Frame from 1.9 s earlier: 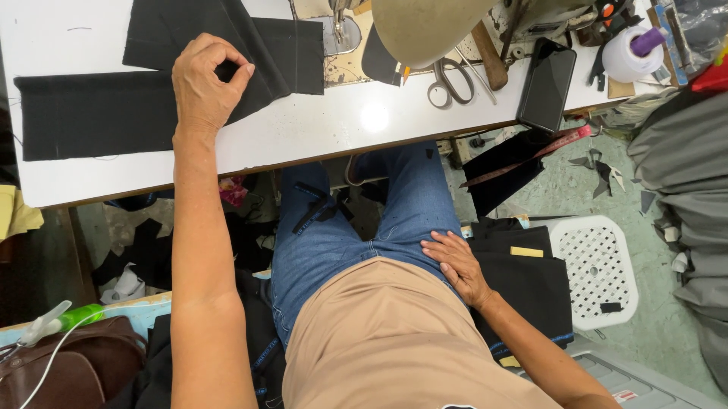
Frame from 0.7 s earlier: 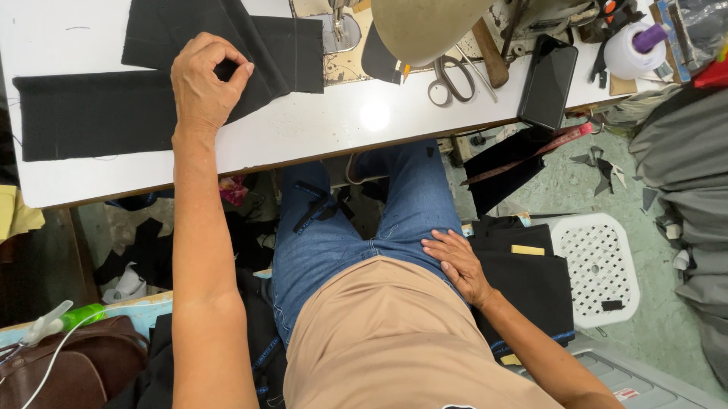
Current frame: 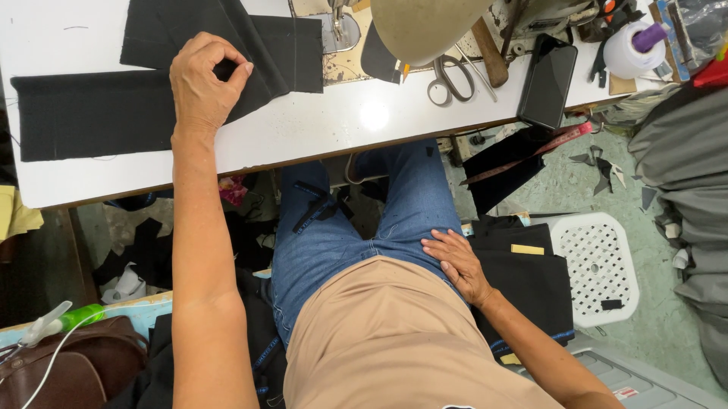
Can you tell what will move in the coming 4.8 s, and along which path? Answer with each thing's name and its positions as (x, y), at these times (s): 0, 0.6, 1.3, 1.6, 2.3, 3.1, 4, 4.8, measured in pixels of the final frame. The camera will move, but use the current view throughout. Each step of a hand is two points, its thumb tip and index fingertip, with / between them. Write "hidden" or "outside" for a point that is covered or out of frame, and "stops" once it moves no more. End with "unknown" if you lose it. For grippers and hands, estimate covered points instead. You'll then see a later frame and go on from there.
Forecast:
black hemmed fabric panel: (233, 40) (234, 38) (236, 38) (237, 38) (236, 38) (236, 37) (237, 33) (231, 23)
left hand: (246, 64)/(239, 71) (247, 64)/(239, 71) (248, 63)/(239, 70) (247, 63)/(239, 70) (248, 62)/(239, 68) (246, 62)/(240, 68) (235, 47)/(214, 28) (238, 45)/(214, 28)

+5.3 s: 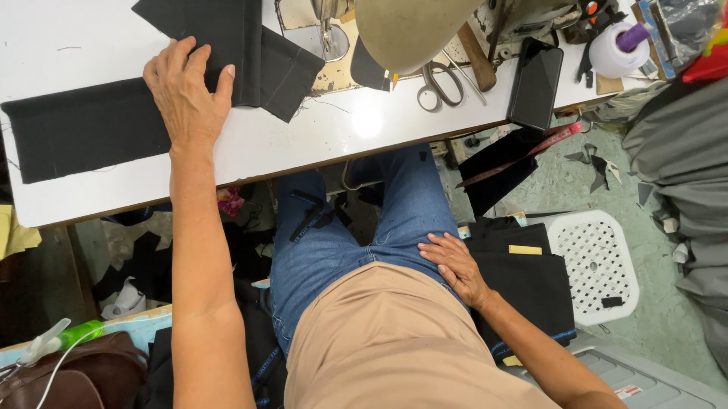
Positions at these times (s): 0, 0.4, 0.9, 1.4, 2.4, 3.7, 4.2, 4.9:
black folded fabric piece with chalk line: (279, 69) (279, 69) (279, 69) (279, 69) (279, 69) (261, 92) (264, 89) (289, 109)
black hemmed fabric panel: (223, 42) (221, 41) (255, 23) (255, 23) (214, 69) (169, 91) (175, 75) (162, 29)
black rectangular fabric panel: (90, 130) (90, 130) (90, 130) (90, 130) (90, 130) (90, 130) (63, 101) (86, 77)
left hand: (230, 65)/(208, 52) (236, 67)/(205, 45) (267, 108)/(235, 52) (314, 102)/(287, 39) (238, 88)/(197, 58) (161, 124)/(160, 106) (146, 87)/(146, 72) (268, 69)/(255, 57)
right hand: (441, 266)/(422, 254) (441, 266)/(422, 254) (567, 285)/(531, 226) (634, 303)/(606, 229) (316, 151)/(303, 119) (294, 124)/(298, 108) (305, 112)/(305, 90) (315, 107)/(319, 71)

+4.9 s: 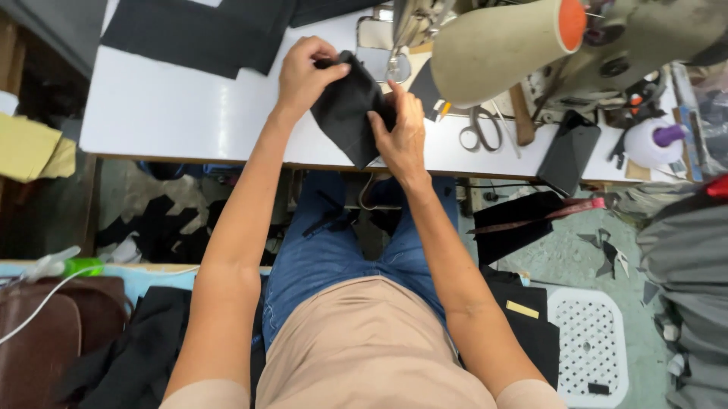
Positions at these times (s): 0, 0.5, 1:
left hand: (343, 70)/(335, 56) (304, 32)/(306, 25) (304, 37)/(297, 40)
right hand: (374, 113)/(389, 82) (383, 115)/(386, 115) (399, 110)/(397, 117)

